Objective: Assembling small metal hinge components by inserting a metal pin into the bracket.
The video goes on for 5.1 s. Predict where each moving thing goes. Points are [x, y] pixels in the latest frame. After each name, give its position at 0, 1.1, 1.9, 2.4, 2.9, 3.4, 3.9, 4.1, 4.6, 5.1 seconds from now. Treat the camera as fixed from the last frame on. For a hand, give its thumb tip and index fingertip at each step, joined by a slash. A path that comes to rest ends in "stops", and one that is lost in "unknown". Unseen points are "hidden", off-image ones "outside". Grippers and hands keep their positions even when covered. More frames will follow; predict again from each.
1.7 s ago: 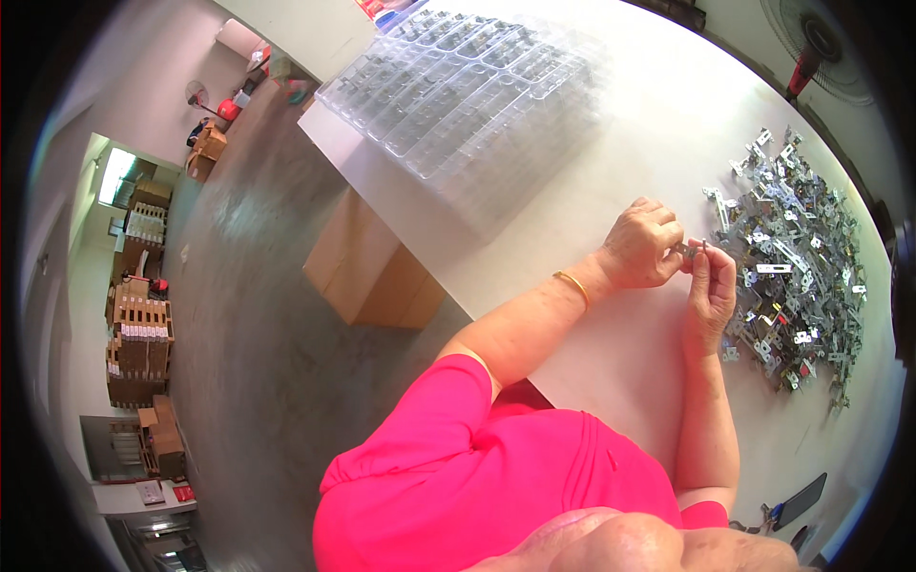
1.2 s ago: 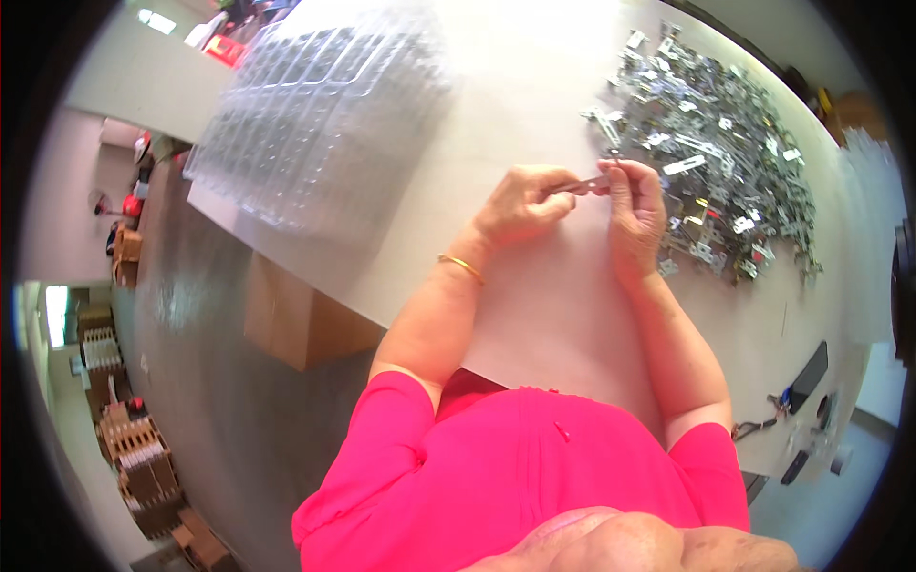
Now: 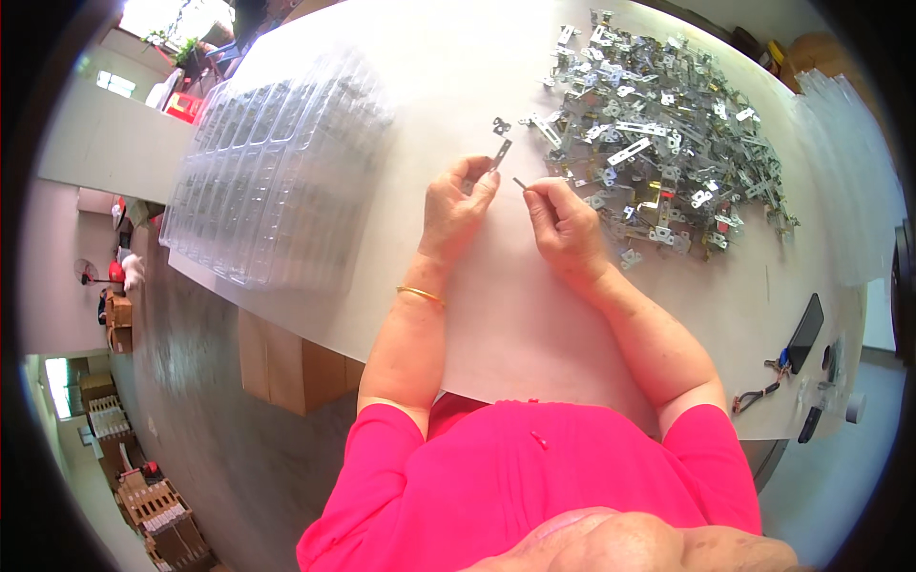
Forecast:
thin metal pin: [521, 184] [541, 172] [539, 173] [538, 172] [532, 176] [531, 178] [528, 180] [506, 194] [473, 257] [470, 256]
metal hinge bracket: [499, 150] [500, 164] [489, 166] [489, 152] [191, 219] [236, 185] hidden hidden hidden hidden
left hand: [496, 176]/[491, 165] [501, 175]/[487, 183] [492, 173]/[479, 171] [489, 169]/[475, 165] [202, 226]/[193, 228] [238, 192]/[232, 196] [245, 187]/[234, 194] [261, 190]/[251, 192] [529, 157]/[531, 153] [528, 138]/[544, 133]
right hand: [529, 198]/[533, 196] [548, 183]/[544, 187] [546, 183]/[544, 188] [543, 182]/[542, 187] [539, 185]/[540, 192] [538, 188]/[538, 194] [533, 189]/[535, 193] [518, 206]/[521, 203] [490, 261]/[495, 258] [489, 262]/[493, 259]

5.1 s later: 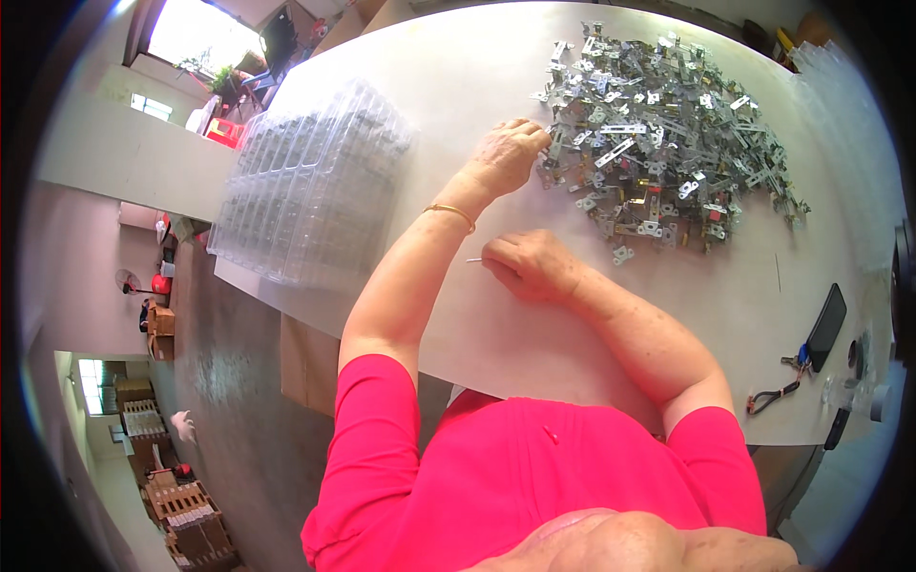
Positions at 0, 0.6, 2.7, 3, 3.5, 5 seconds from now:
thin metal pin: [475, 260] [477, 259] [519, 206] [507, 209] [516, 202] [505, 201]
metal hinge bracket: [545, 139] [522, 146] [490, 217] [489, 219] [503, 205] [484, 210]
metal hinge bracket: hidden [552, 176] [509, 169] stops
left hand: [529, 151]/[543, 146] [521, 163]/[506, 163] [479, 224]/[477, 222] [483, 228]/[480, 224] [505, 216]/[494, 213] [475, 206]/[484, 217]
right hand: [493, 265]/[497, 263] [495, 265]/[499, 261] [518, 211]/[507, 201] [516, 210]/[512, 208] [522, 206]/[519, 200] [515, 214]/[512, 211]

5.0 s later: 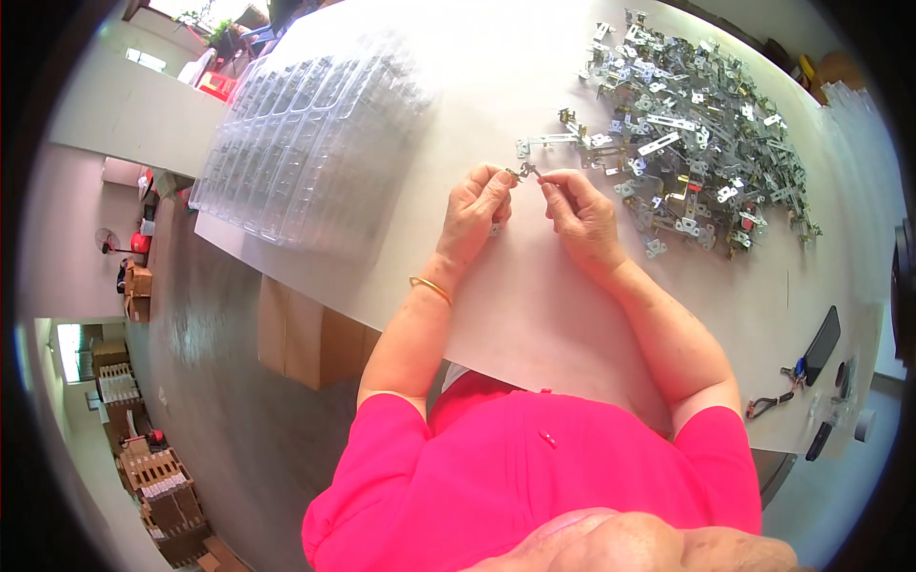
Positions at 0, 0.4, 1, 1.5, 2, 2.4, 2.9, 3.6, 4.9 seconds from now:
thin metal pin: [537, 173] [534, 181] [535, 189] [552, 181] [533, 193] [557, 170] [546, 181] [550, 178] [569, 152]
metal hinge bracket: [514, 180] [508, 181] [528, 201] [530, 197] [519, 197] [522, 178] [508, 173] [291, 413] [520, 162]
left hand: [505, 174]/[512, 187] [503, 182]/[506, 188] [521, 203]/[520, 209] [524, 201]/[524, 210] [507, 182]/[519, 203] [496, 180]/[517, 165] [490, 169]/[514, 166] [286, 414]/[294, 416] [518, 160]/[524, 180]
right hand: [546, 189]/[543, 185] [542, 192]/[540, 179] [550, 195]/[535, 194] [558, 185]/[549, 185] [540, 207]/[538, 202] [564, 178]/[555, 178] [555, 182]/[545, 183] [551, 183]/[542, 187] [571, 166]/[563, 161]

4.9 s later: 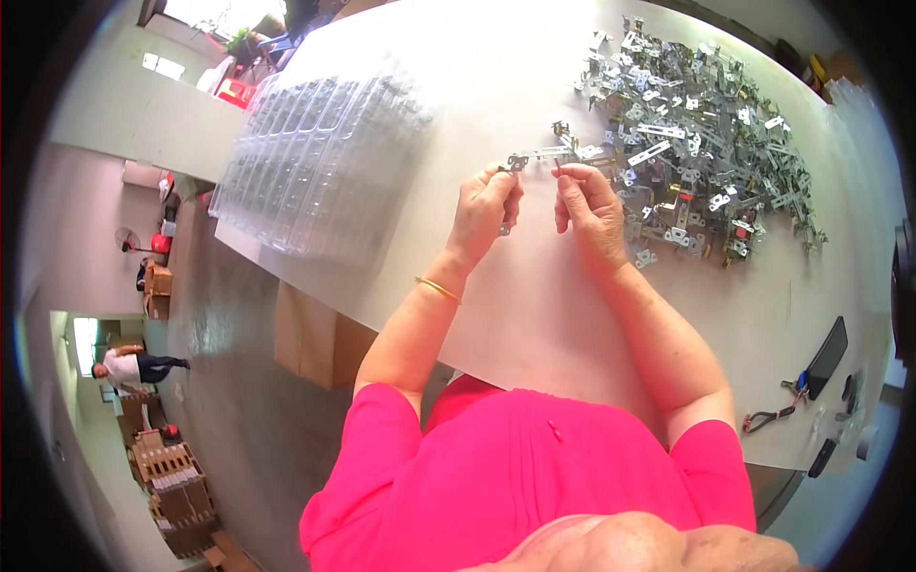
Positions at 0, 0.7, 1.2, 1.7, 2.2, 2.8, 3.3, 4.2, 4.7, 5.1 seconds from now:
thin metal pin: [558, 166] [529, 188] [530, 194] [530, 192] [529, 196] [546, 197] [541, 194] [531, 189] [551, 188] [547, 187]
metal hinge bracket: [511, 177] [509, 187] [509, 188] [512, 187] [509, 192] [534, 193] [531, 198] [530, 203] [551, 209] [548, 203]
left hand: [509, 175]/[514, 195] [507, 188]/[510, 202] [505, 190]/[502, 198] [504, 191]/[503, 197] [504, 192]/[500, 201] [526, 201]/[518, 203] [529, 203]/[528, 208] [522, 204]/[518, 208] [541, 213]/[533, 211] [543, 209]/[529, 210]
right hand: [560, 180]/[553, 175] [539, 202]/[537, 200] [539, 207]/[538, 202] [539, 206]/[539, 204] [538, 208]/[539, 205] [546, 205]/[544, 190] [561, 193]/[558, 188] [546, 205]/[539, 195] [558, 199]/[551, 194] [557, 197]/[552, 193]

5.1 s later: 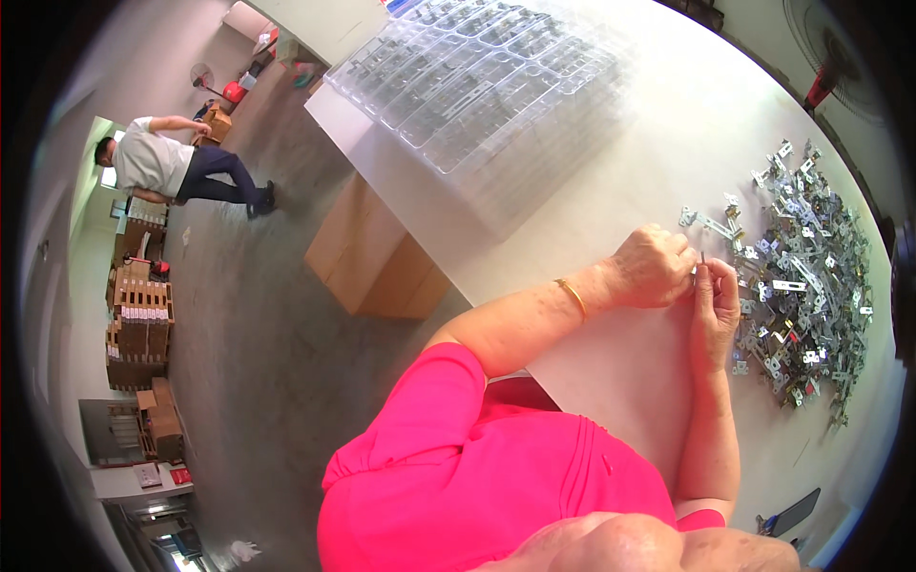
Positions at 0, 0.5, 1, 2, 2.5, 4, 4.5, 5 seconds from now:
thin metal pin: [701, 257] [708, 255] [721, 253] [694, 258] [685, 257] [689, 246] stops
metal hinge bracket: [694, 272] [699, 274] [696, 279] [688, 246] [671, 204] [580, 9] [550, 16] [553, 24]
left hand: [687, 275]/[676, 268] [685, 277]/[681, 269] [683, 282]/[682, 284] [680, 264]/[694, 234] [659, 222]/[663, 205] [572, 21]/[567, 14] [540, 25]/[534, 24] [553, 27]/[540, 20]

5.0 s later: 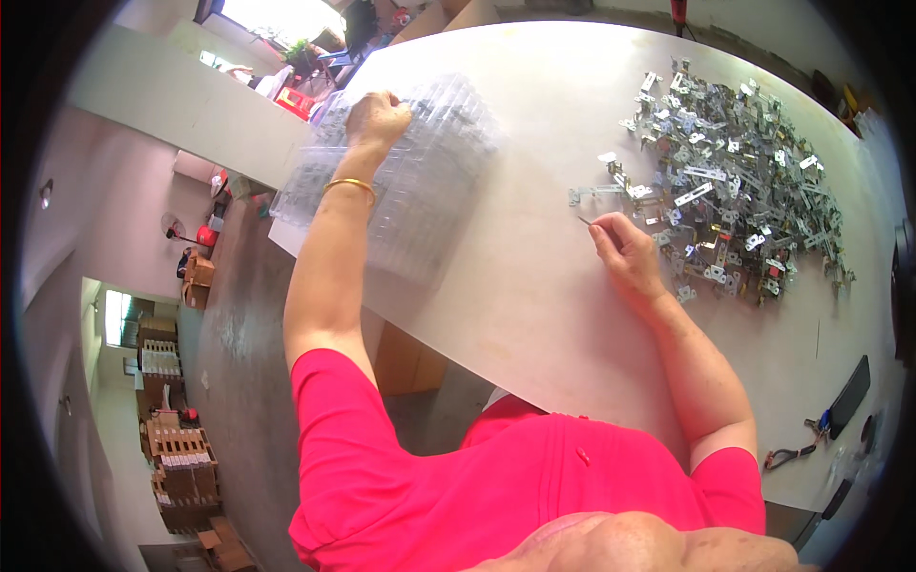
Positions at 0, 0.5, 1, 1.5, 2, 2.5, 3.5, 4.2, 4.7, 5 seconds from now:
thin metal pin: [584, 220] [561, 253] [579, 223] [593, 210] [555, 182] [556, 188] [577, 170] [559, 186] [567, 185] [574, 183]
metal hinge bracket: [597, 192] [597, 192] [572, 188] [566, 200] [539, 183] [538, 185] [546, 189] [546, 193] stops
left hand: [403, 108]/[394, 107] [586, 187]/[584, 170] [574, 187]/[577, 187] [559, 196]/[564, 208] [532, 182]/[536, 193] [531, 185]/[534, 197] [539, 193]/[542, 203] [538, 192]/[540, 201] [551, 202]/[549, 211] [549, 197]/[548, 208]
right hand: [591, 230]/[595, 231] [576, 260]/[577, 256] [587, 237]/[588, 237] [597, 222]/[596, 224] [558, 191]/[557, 195] [562, 198]/[561, 201] [571, 185]/[573, 184] [567, 196]/[566, 194] [574, 193]/[566, 193] [577, 185]/[573, 185]

